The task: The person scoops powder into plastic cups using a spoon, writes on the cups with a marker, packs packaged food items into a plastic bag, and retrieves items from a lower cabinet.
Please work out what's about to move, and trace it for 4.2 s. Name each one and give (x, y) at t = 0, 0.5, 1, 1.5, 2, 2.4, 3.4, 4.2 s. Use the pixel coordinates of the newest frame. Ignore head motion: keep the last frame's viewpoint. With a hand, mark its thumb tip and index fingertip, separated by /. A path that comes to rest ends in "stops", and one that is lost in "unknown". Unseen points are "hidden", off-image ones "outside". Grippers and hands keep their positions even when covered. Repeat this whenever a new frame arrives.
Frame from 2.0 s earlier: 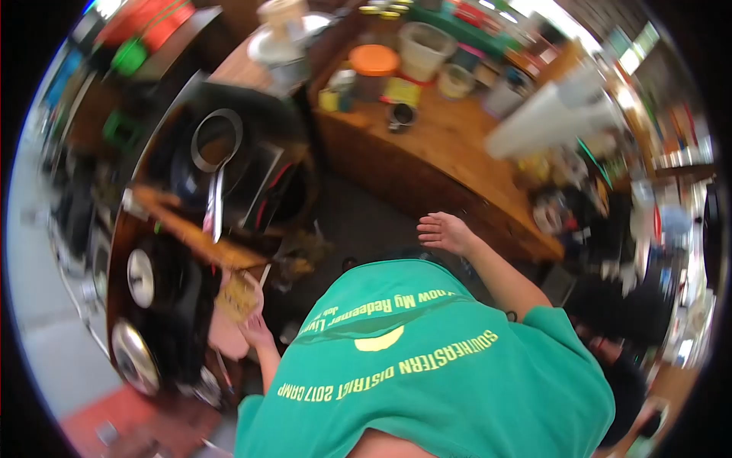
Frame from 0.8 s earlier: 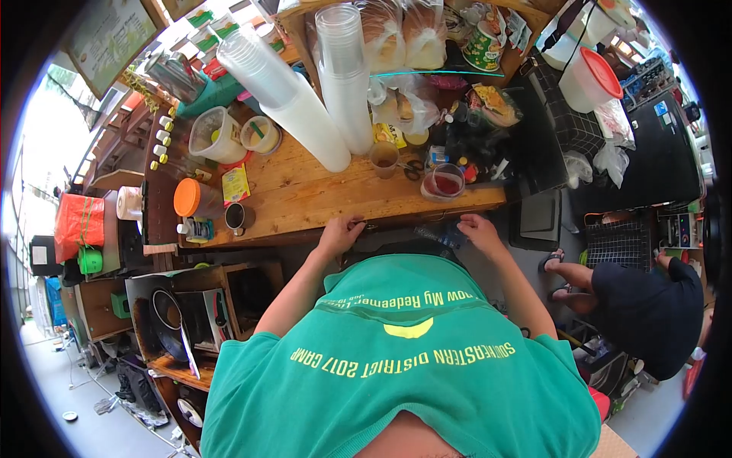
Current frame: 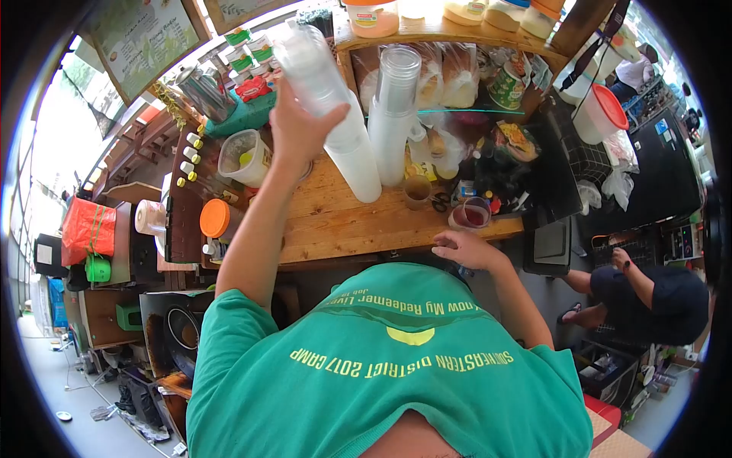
small metal mug: (267, 242) (267, 242) (267, 242) (267, 238) (331, 213) (341, 199) stops
square plastic tub of powder: (245, 158) (245, 158) (245, 158) (245, 158) (245, 158) (245, 158) (245, 158) (250, 173)
short stack of clear plastic cups: (309, 66) (229, 48) (450, 234) (519, 252) (517, 251) (476, 240) (387, 256) (417, 230)
left hand: (348, 106)/(305, 76) (288, 88)/(237, 49) (367, 265)/(365, 243) (271, 251)/(265, 254) (338, 229)/(335, 233) (318, 195)/(310, 194) (297, 166)/(303, 181) (240, 184)/(246, 193)
right hand: (435, 252)/(437, 241) (406, 216)/(384, 216) (463, 177)/(422, 192) (564, 223)/(513, 199) (566, 226)/(509, 199) (524, 206)/(465, 184) (441, 234)/(404, 201) (463, 190)/(412, 171)

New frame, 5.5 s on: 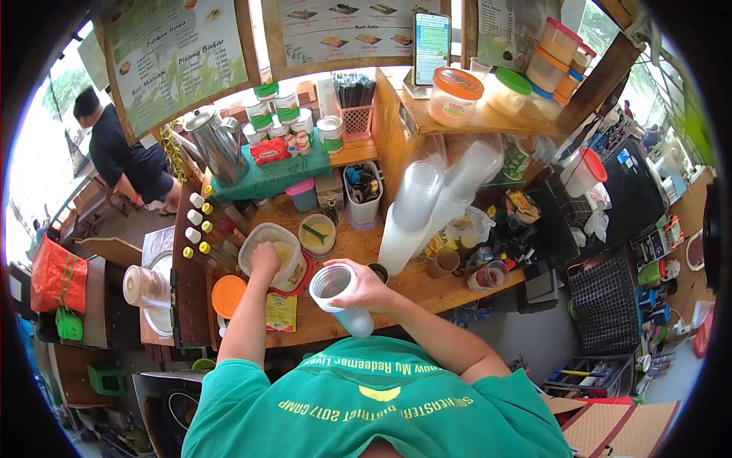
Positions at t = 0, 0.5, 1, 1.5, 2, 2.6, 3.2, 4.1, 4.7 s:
lime green scoop: (281, 251) (283, 257) (270, 249) (274, 250) (277, 252) (287, 257) (296, 273) (376, 302) (373, 305)
short stack of clear plastic cups: (341, 298) (344, 283) (298, 262) (302, 266) (299, 258) (303, 262) (311, 281) (388, 320) (382, 324)
left hand: (272, 258)/(270, 253) (277, 263)/(276, 261) (256, 256)/(260, 254) (281, 252)/(281, 252) (262, 254)/(267, 252) (281, 256)/(281, 259) (283, 288)/(284, 284) (401, 327)/(376, 324) (391, 329)/(370, 322)
right hand: (331, 304)/(327, 264) (334, 297)/(334, 254) (283, 276)/(289, 238) (289, 280)/(296, 242) (284, 271)/(293, 235) (291, 277)/(302, 240) (309, 298)/(301, 259) (399, 341)/(380, 310) (391, 341)/(374, 312)

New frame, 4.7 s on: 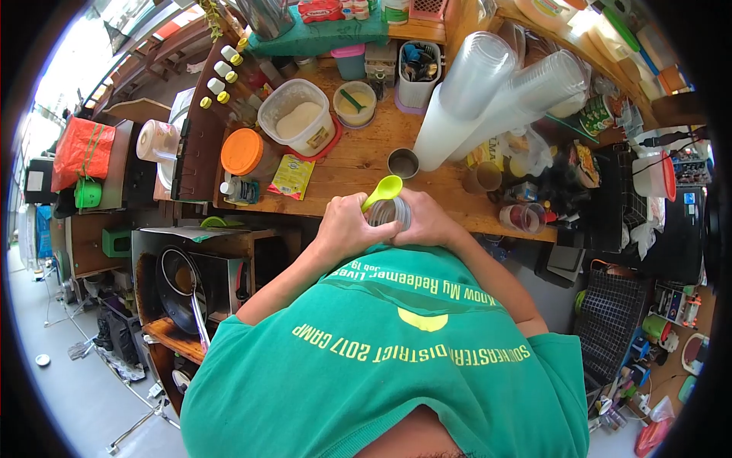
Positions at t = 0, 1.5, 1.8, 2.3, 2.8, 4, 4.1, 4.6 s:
lime green scoop: (385, 190) (433, 251) (450, 290) (458, 253) (473, 258) (368, 186) (369, 193) (370, 200)
short stack of clear plastic cups: (389, 215) (524, 279) (504, 284) (487, 277) (493, 278) (499, 276) stops
clear plastic cup: hidden (441, 179) (460, 210) (438, 196) (447, 194) (329, 164) (334, 171) (346, 179)
left hand: (396, 225)/(375, 208) (430, 204)/(417, 212) (444, 259)/(440, 249) (441, 232)/(438, 229) (453, 235)/(451, 235) (349, 176)/(346, 179) (352, 183)/(349, 186) (362, 206)/(352, 197)
right hand: (392, 240)/(385, 200) (521, 282)/(489, 265) (472, 249)/(470, 198) (440, 231)/(446, 187) (446, 226)/(450, 177) (460, 224)/(474, 179) (462, 225)/(475, 179) (461, 226)/(470, 175)

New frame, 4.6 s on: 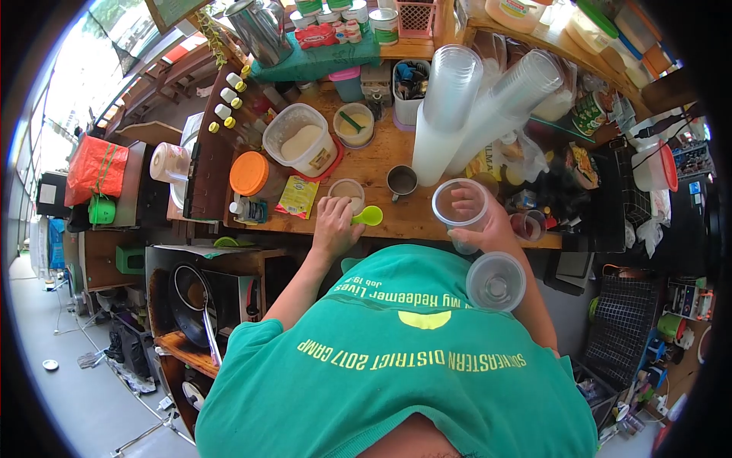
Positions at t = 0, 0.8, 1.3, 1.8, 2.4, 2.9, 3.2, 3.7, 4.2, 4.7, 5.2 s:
lime green scoop: (368, 215) (329, 277) (409, 287) (305, 133) (298, 125) (311, 128) (311, 140) (295, 122) (308, 131) (298, 136) (310, 128)
short stack of clear plastic cups: (495, 282) (482, 269) (458, 263) (416, 223) (324, 134) (319, 136) (324, 139) (312, 134) (323, 139) (307, 134) (348, 174)
clear plastic cup: (462, 211) (424, 213) hidden hidden hidden hidden hidden hidden hidden hidden (328, 159)
left hand: (361, 221)/(351, 213) (389, 222)/(354, 233) (401, 277)/(410, 254) (296, 130)/(295, 135) (288, 128)/(290, 132) (303, 131)/(304, 130) (306, 140)/(305, 143) (285, 129)/(288, 127) (304, 141)/(305, 144) (282, 146)/(286, 139) (336, 166)/(310, 163)
right hand: (452, 235)/(459, 185) (449, 220)/(440, 213) (486, 274)/(431, 251) (418, 259)/(406, 191) (311, 151)/(329, 114) (307, 154)/(323, 116) (309, 157)/(330, 120) (296, 153)/(317, 116) (308, 157)/(330, 122) (293, 157)/(310, 116) (340, 199)/(345, 149)

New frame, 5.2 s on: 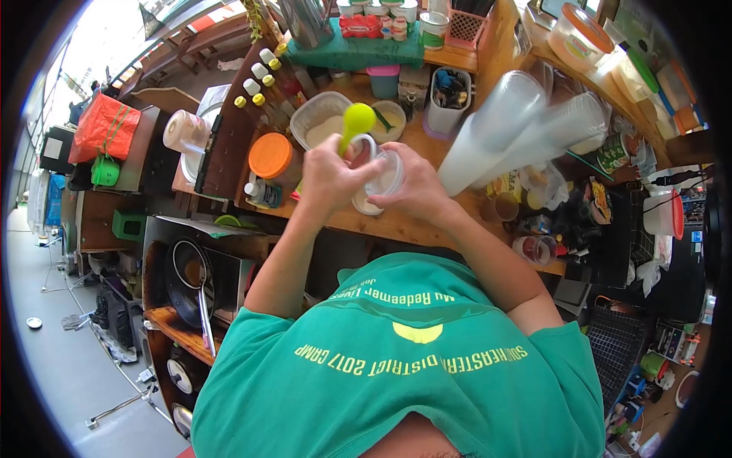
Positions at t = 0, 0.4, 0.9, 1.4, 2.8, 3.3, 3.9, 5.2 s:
lime green scoop: (357, 121) (369, 164) (337, 123) (333, 121) (329, 113) (339, 127) (336, 117) (336, 121)
short stack of clear plastic cups: (385, 175) (437, 202) (414, 166) (363, 131) (351, 128) (358, 134) (361, 143) (452, 226)
clear plastic cup: (360, 155) (369, 194) (372, 196) (372, 196) (372, 196) (372, 196) (372, 196) hidden
left hand: (379, 165)/(350, 158) (376, 199)/(353, 180) (326, 123)/(325, 125) (323, 122)/(324, 127) (322, 119)/(323, 119) (331, 127)/(330, 132) (333, 140)/(325, 132) (328, 122)/(324, 123)
right hand: (374, 199)/(385, 148) (421, 221)/(437, 176) (397, 185)/(421, 144) (348, 147)/(373, 112) (335, 146)/(359, 110) (342, 151)/(369, 115) (346, 163)/(366, 115) (442, 246)/(443, 205)

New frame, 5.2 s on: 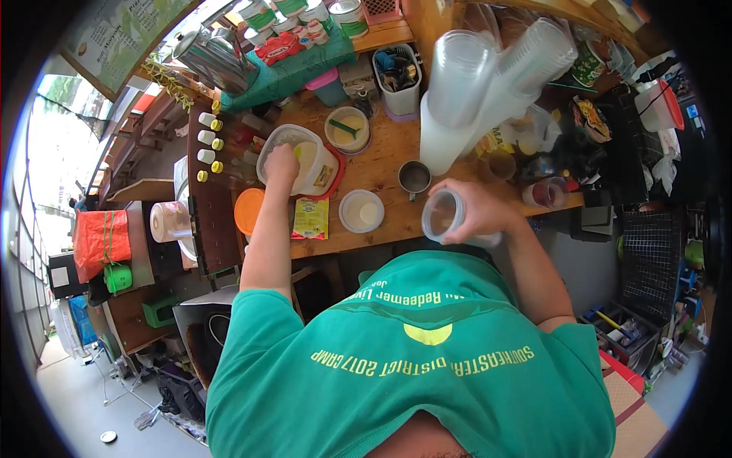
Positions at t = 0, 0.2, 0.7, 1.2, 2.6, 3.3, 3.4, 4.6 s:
lime green scoop: (299, 151) (296, 151) (288, 151) hidden (296, 155) (316, 153) (329, 152) (306, 152)
short stack of clear plastic cups: (451, 218) (401, 185) (311, 157) (320, 160) (321, 160) (333, 181) (340, 182) (472, 247)
clear plastic cup: hidden hidden hidden hidden hidden (329, 180) (336, 181) (368, 211)
left hand: (291, 156)/(288, 158) (305, 154)/(303, 154) (278, 159)/(282, 160) (313, 158)/(314, 159) (287, 159)/(291, 163) (340, 187)/(314, 183) (360, 195)/(327, 190) (300, 150)/(297, 154)
right hand: (447, 244)/(434, 199) (391, 211)/(393, 160) (302, 180)/(314, 135) (312, 183)/(323, 137) (314, 181)/(326, 134) (335, 209)/(327, 153) (342, 218)/(331, 165) (466, 268)/(459, 232)

